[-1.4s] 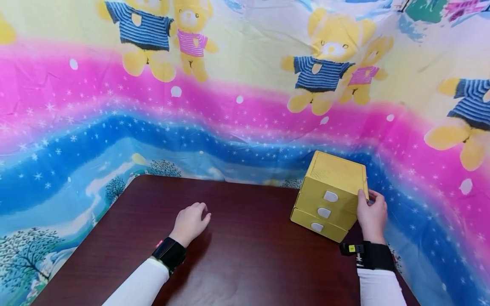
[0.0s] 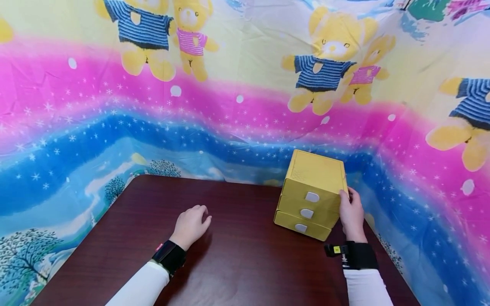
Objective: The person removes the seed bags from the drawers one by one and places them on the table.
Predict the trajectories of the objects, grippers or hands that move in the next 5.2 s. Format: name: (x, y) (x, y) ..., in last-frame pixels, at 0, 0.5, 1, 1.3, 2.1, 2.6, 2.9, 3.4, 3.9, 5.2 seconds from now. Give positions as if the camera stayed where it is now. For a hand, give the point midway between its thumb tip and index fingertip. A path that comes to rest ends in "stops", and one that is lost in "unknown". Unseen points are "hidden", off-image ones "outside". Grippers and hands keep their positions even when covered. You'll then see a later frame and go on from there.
yellow three-drawer box: (312, 193) (289, 190) (270, 189) (261, 188) (257, 188) (257, 188) (260, 188) (271, 174) stops
yellow drawer with white handle: (312, 197) (289, 195) (270, 194) (263, 194) (256, 194) (257, 195) (258, 195) (258, 195) (257, 194) (259, 202)
left hand: (209, 218) (210, 220) (208, 217) (209, 217) (221, 199) (230, 178) stops
right hand: (348, 188) (322, 183) (301, 180) (292, 179) (286, 179) (286, 179) (287, 179) (286, 181) (260, 196) (256, 214)

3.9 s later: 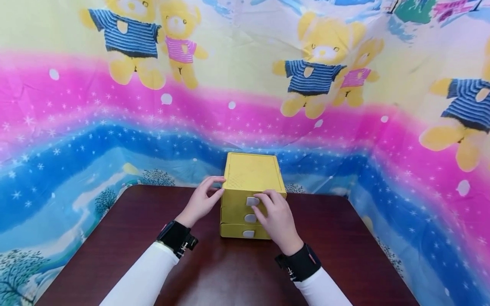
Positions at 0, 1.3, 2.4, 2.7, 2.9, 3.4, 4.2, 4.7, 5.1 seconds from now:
yellow drawer with white handle: (251, 201) (254, 209) (255, 220) (255, 224) stops
right hand: (254, 203) (251, 222) (255, 240) (254, 245) (254, 245) (258, 246) (272, 224) (264, 231) (260, 232)

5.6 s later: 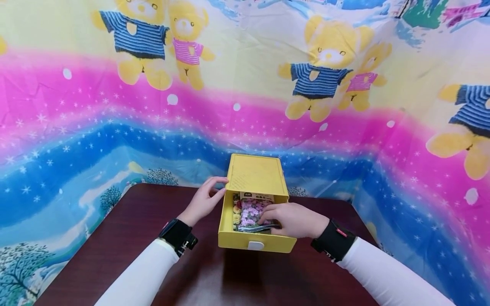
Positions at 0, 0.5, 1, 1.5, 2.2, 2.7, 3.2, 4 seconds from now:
pink flower seed bag: (256, 213) (256, 212) (261, 205) (271, 193) (308, 170) (309, 180) (300, 197) (297, 211)
right hand: (264, 229) (265, 221) (273, 208) (290, 192) (328, 172) (324, 178) (308, 197) (301, 212)

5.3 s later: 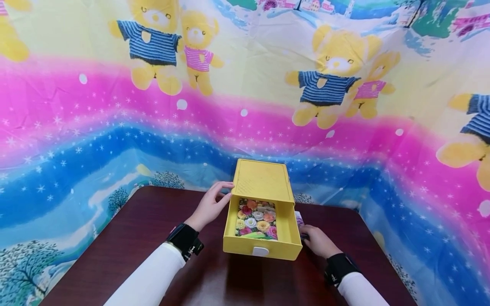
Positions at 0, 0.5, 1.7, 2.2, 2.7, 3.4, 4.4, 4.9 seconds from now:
pink flower seed bag: (299, 222) (300, 223) (299, 223) (310, 226) stops
right hand: (299, 237) (296, 240) (295, 238) (299, 212) (289, 202) (268, 238) (262, 239) (262, 237)

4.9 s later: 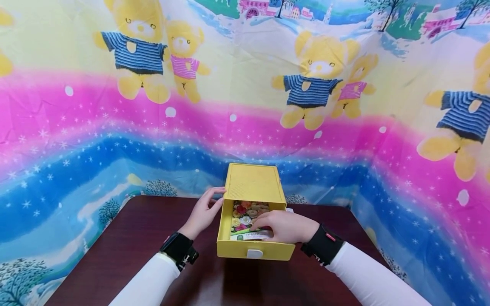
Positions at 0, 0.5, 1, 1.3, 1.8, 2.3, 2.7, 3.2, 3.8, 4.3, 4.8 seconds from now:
multicolored flower seed bag: (248, 220) (250, 218) (250, 208) (257, 199) (270, 188) (293, 169) (304, 170) (308, 185) (308, 208) (309, 217) (310, 223)
right hand: (255, 239) (259, 231) (262, 215) (270, 204) (288, 187) (311, 172) (321, 174) (326, 194) (323, 214) (323, 223) (323, 236)

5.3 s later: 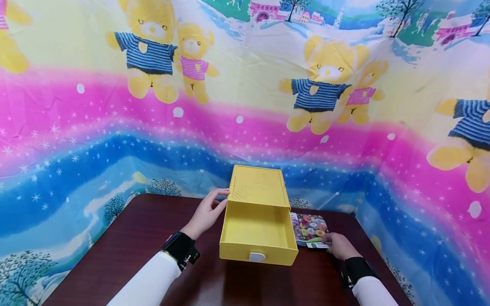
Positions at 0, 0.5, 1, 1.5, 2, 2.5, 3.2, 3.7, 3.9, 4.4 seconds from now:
left hand: (229, 196) (230, 197) (229, 198) (228, 202) (228, 210) (227, 219) (230, 226) (229, 226) (228, 225) (225, 219)
right hand: (327, 248) (325, 249) (323, 244) (313, 224) (294, 216) (286, 228) (286, 233) (286, 233) (286, 231) (288, 223)

